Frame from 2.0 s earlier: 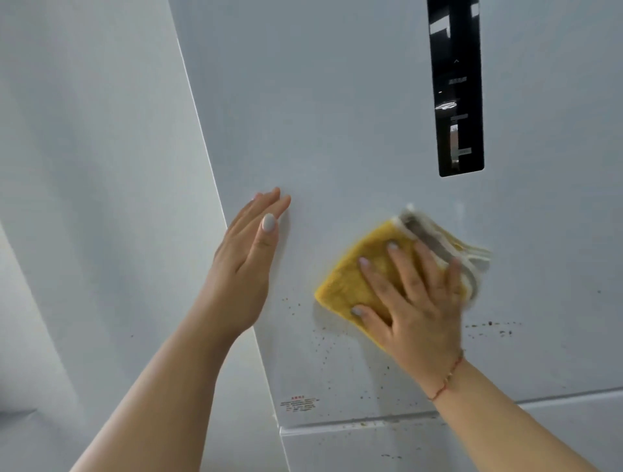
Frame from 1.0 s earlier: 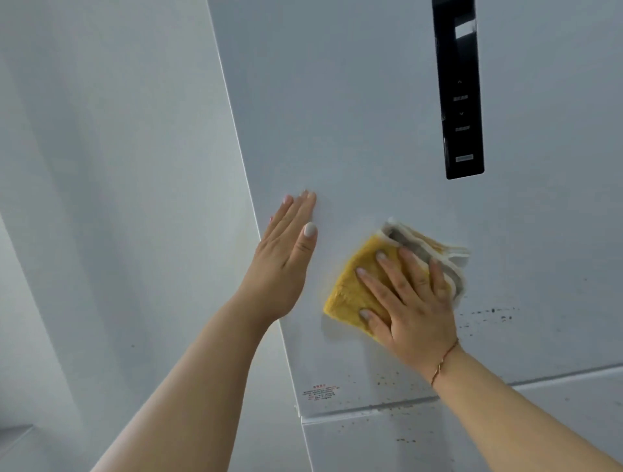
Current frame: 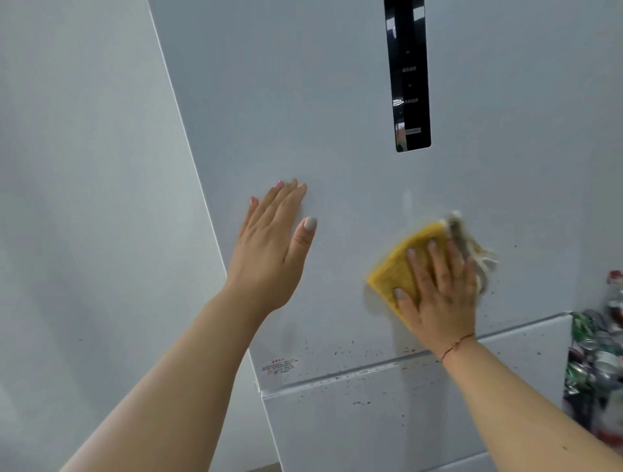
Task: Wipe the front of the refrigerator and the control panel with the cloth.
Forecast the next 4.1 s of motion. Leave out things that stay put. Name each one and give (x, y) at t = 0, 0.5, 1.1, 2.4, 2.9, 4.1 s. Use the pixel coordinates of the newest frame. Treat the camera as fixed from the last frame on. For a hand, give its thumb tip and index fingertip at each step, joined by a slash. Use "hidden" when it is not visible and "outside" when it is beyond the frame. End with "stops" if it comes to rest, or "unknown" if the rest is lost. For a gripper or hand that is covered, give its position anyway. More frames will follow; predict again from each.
yellow cleaning cloth: (428, 265) (330, 272) (314, 343) (490, 259) (533, 298) (541, 166)
left hand: (311, 215)/(302, 183) (291, 209)/(298, 185) (304, 205)/(301, 182) (482, 193)/(462, 176) (467, 191)/(450, 175) (450, 134)/(435, 123)
right hand: (396, 281)/(414, 242) (286, 300)/(297, 259) (324, 360)/(298, 359) (458, 285)/(461, 253) (516, 278)/(545, 277) (497, 156)/(534, 135)

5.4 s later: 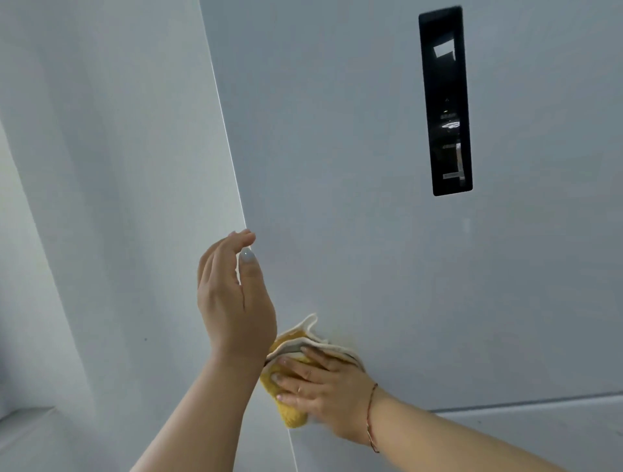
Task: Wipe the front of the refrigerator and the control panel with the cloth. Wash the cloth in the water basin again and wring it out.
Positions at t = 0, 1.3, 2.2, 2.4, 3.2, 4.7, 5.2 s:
yellow cleaning cloth: (304, 368) (240, 386) hidden hidden hidden hidden hidden
left hand: (237, 255)/(252, 233) (183, 353)/(212, 365) unknown
right hand: (305, 399)/(284, 393) (266, 327)/(230, 351) unknown

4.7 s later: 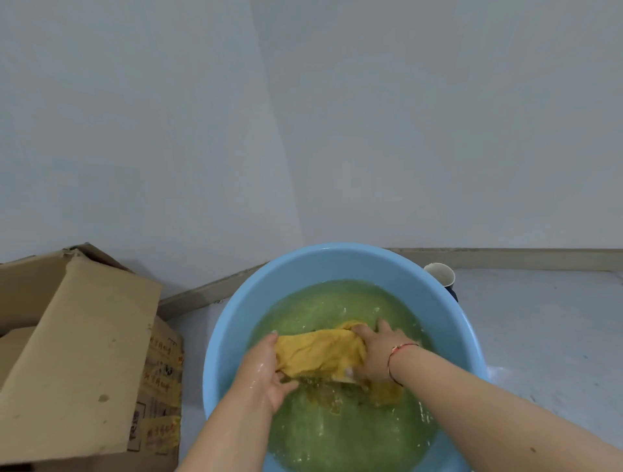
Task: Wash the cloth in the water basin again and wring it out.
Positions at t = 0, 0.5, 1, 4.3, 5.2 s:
yellow cleaning cloth: (323, 355) (277, 370) (325, 354) hidden hidden
right hand: (347, 364)/(355, 325) (249, 379)/(262, 368) (344, 306)/(355, 329) unknown

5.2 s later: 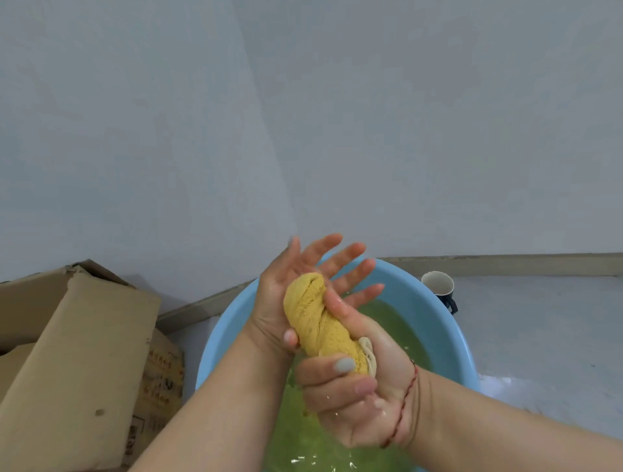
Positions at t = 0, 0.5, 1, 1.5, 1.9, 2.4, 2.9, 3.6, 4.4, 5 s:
yellow cleaning cloth: hidden (335, 335) (338, 350) (329, 315) (326, 284) (368, 56) hidden hidden hidden hidden
left hand: (313, 236)/(352, 243) (348, 283)/(337, 296) (335, 318)/(327, 321) (321, 278)/(321, 290) (307, 253)/(300, 256) (393, 14)/(363, 74) unknown

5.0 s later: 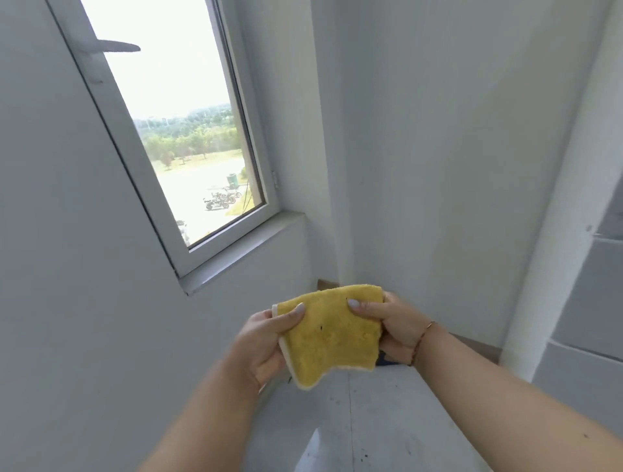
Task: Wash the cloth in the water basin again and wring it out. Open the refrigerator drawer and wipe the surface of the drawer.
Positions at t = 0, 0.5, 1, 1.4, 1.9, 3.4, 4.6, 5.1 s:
yellow cleaning cloth: (329, 333) (583, 355) outside outside outside outside outside outside
white refrigerator drawer door: (596, 297) (596, 297) (596, 297) (596, 297) outside outside outside outside
left hand: (306, 310)/(314, 311) (539, 300)/(541, 316) outside outside/(616, 246) (600, 242)/(613, 251) outside outside outside
right hand: (346, 307)/(334, 303) (622, 327)/(572, 331) outside outside outside outside outside outside

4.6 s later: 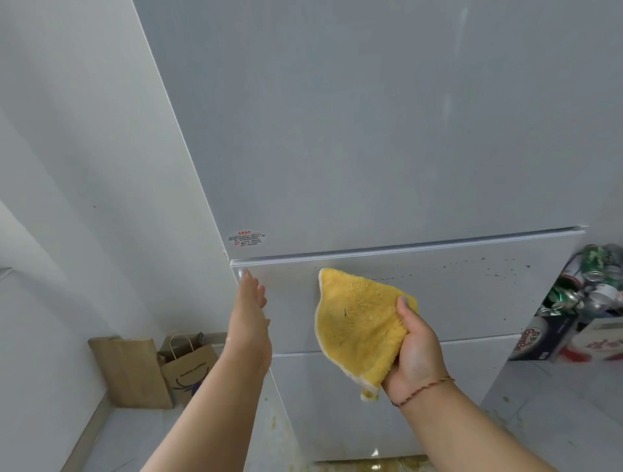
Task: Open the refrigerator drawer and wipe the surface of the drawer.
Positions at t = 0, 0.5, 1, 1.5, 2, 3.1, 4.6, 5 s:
yellow cleaning cloth: (360, 327) (442, 330) (519, 268) (520, 264) (379, 274) (366, 278) (307, 273) (286, 312)
left hand: (249, 268)/(261, 274) (410, 315)/(434, 325) (403, 312)/(424, 321) (352, 336)/(371, 340) (258, 310)/(277, 315) (281, 328)/(298, 331) (240, 360)/(256, 364) (252, 355)/(270, 360)
right hand: (399, 293)/(369, 295) (477, 300)/(433, 310) (592, 259)/(541, 241) (499, 247)/(539, 251) (338, 281)/(369, 257) (346, 297)/(333, 280) (284, 297)/(281, 269) (308, 323)/(280, 313)

